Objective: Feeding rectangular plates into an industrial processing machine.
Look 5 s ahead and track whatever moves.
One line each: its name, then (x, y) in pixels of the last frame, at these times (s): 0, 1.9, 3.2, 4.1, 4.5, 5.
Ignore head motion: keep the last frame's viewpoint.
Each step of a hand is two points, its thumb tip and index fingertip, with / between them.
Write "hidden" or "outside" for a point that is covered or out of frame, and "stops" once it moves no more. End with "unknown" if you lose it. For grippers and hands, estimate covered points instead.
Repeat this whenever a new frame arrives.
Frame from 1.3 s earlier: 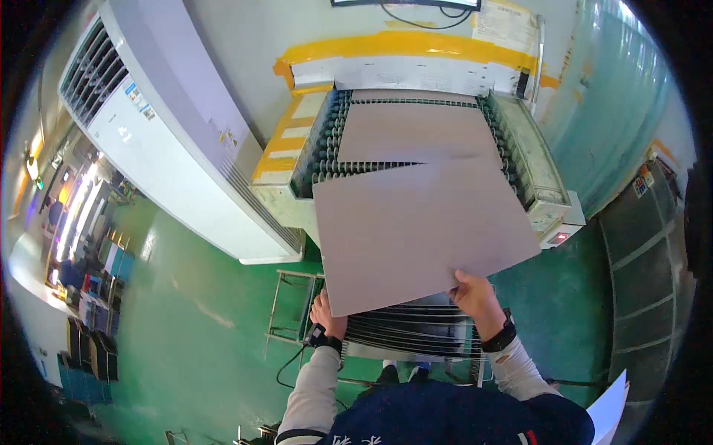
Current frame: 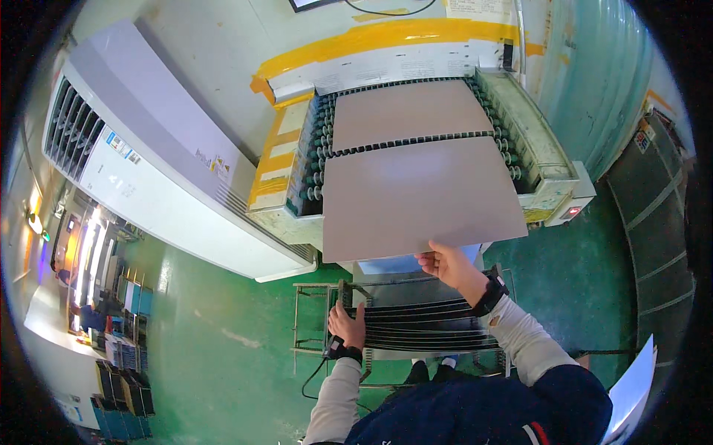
pinkish copper rectangular plate: (421, 196) (406, 105) stops
pinkish copper rectangular plate: hidden hidden (423, 310) (413, 310) (422, 287) (407, 221)
left hand: (362, 305)/(338, 302) (355, 309)/(335, 303) (362, 310)/(335, 301) (364, 312)/(323, 303) (361, 310)/(322, 306) (355, 316)/(341, 307)
right hand: (432, 242)/(423, 248) (406, 293)/(419, 287) (420, 309)/(430, 305) (424, 306)/(429, 304) (437, 274)/(446, 272) (448, 259)/(444, 247)

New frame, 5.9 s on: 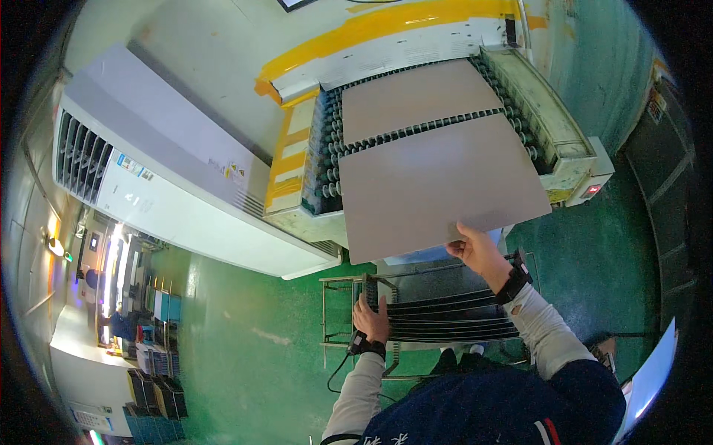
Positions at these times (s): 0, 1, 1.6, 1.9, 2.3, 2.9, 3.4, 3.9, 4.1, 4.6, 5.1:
pinkish copper rectangular plate: (440, 187) (436, 166) (437, 158) (402, 96) stops
pinkish copper rectangular plate: hidden hidden hidden hidden (439, 301) (438, 303) (443, 304) (424, 298) (398, 249) (422, 220) (439, 202)
left hand: (384, 298)/(361, 294) (383, 300)/(363, 296) (384, 302)/(364, 298) (383, 299)/(362, 296) (383, 301)/(363, 298) (446, 324)/(431, 303) stops
right hand: (460, 225)/(453, 226) (452, 202)/(446, 207) (450, 191)/(441, 205) (437, 245)/(440, 253) (444, 303)/(454, 299) (452, 299)/(453, 295) (455, 298)/(457, 296) (456, 284)/(467, 278) (473, 252)/(483, 251) (469, 250)/(465, 241) (468, 242)/(466, 237)

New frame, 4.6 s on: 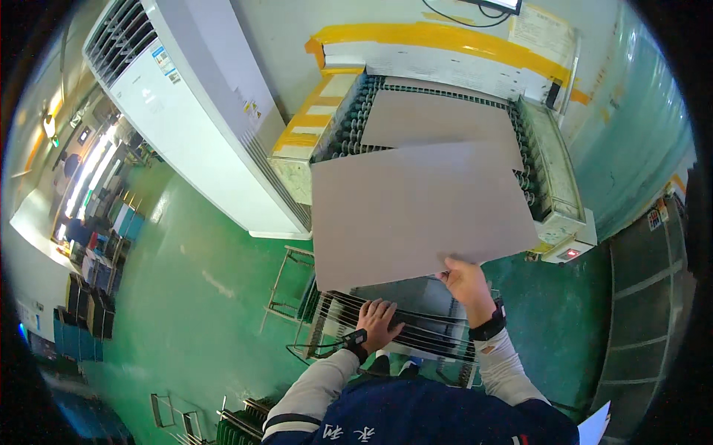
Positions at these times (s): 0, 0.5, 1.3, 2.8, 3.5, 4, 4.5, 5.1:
pinkish copper rectangular plate: (421, 211) (438, 205) (437, 189) (439, 169) (440, 165) (443, 109) stops
right hand: (449, 258)/(448, 249) (448, 252)/(448, 248) (443, 235)/(439, 236) (446, 209)/(441, 213) (443, 210)/(433, 218) (410, 313)/(414, 310) (413, 307)/(418, 305) (418, 306)/(424, 305)

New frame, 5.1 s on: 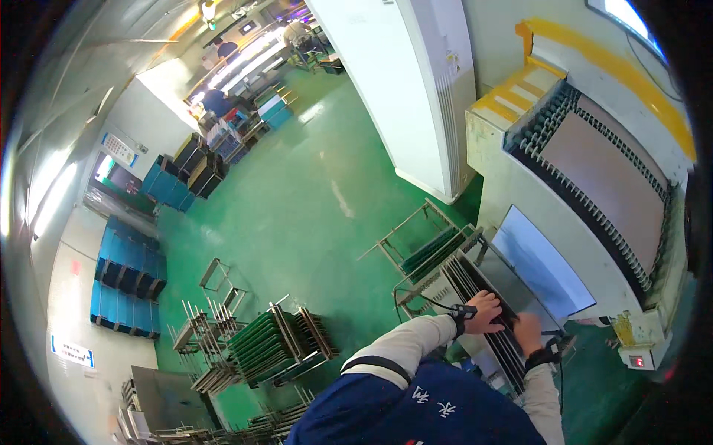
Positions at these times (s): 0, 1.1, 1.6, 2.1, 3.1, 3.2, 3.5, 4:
pinkish copper rectangular plate: (504, 309) (583, 227) (592, 236) (607, 227) (617, 212) (617, 211) (616, 207) (618, 201)
right hand: (513, 318)/(517, 321) (588, 296)/(591, 286) (570, 294)/(567, 290) (564, 279)/(556, 278) (576, 254)/(569, 253) (577, 253)/(569, 252) (579, 248)/(572, 247) (585, 238)/(575, 240)

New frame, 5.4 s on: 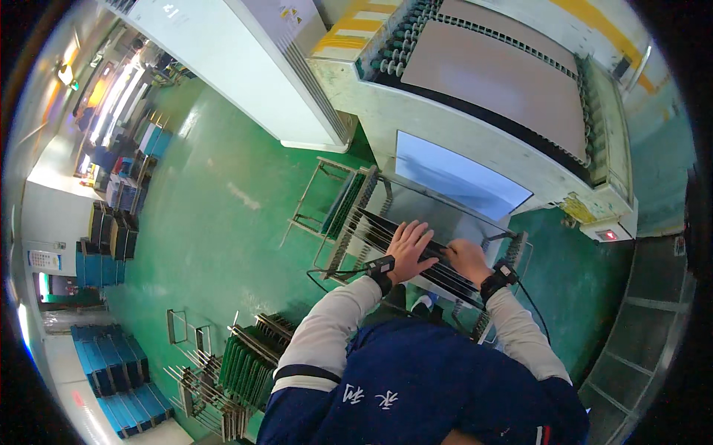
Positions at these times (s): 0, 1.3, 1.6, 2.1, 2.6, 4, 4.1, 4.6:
pinkish copper rectangular plate: (437, 250) (500, 162) (502, 166) (514, 144) (518, 120) (512, 92) (512, 90) (519, 86)
left hand: (434, 259)/(430, 231) (440, 262)/(423, 252) (438, 263)/(436, 238) (441, 260)/(423, 250) stops
right hand: (445, 251)/(450, 252) (543, 222)/(540, 211) (515, 224)/(514, 204) (495, 205)/(497, 195) (493, 180)/(487, 180) (495, 147)/(487, 151) (495, 145)/(487, 148) (498, 138)/(488, 141)

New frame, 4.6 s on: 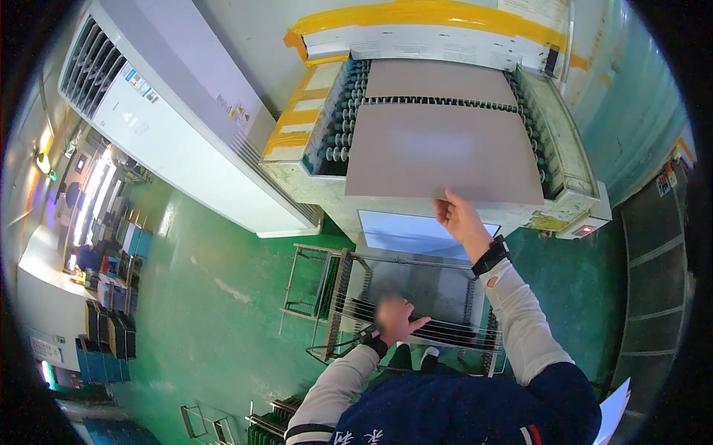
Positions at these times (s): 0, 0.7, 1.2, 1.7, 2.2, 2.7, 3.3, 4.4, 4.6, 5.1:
pinkish copper rectangular plate: (443, 150) (414, 150) stops
pinkish copper rectangular plate: hidden (421, 317) (424, 317) (423, 310) (423, 308) (415, 311) (413, 310) (438, 189) (435, 182) (442, 164)
left hand: (427, 319)/(409, 313) (426, 316)/(414, 294) (426, 316)/(414, 291) (426, 316)/(411, 288) (426, 317)/(414, 290) (412, 318)/(403, 301) (416, 321)/(404, 316) (420, 317)/(402, 313) stops
right hand: (449, 190)/(441, 195) (435, 327)/(434, 320) (437, 320)/(440, 315) (436, 309)/(446, 308) (437, 305)/(448, 305) (435, 312)/(439, 308) (428, 309)/(435, 310) (483, 231)/(481, 224) (467, 220)/(468, 213) (453, 205)/(449, 206)

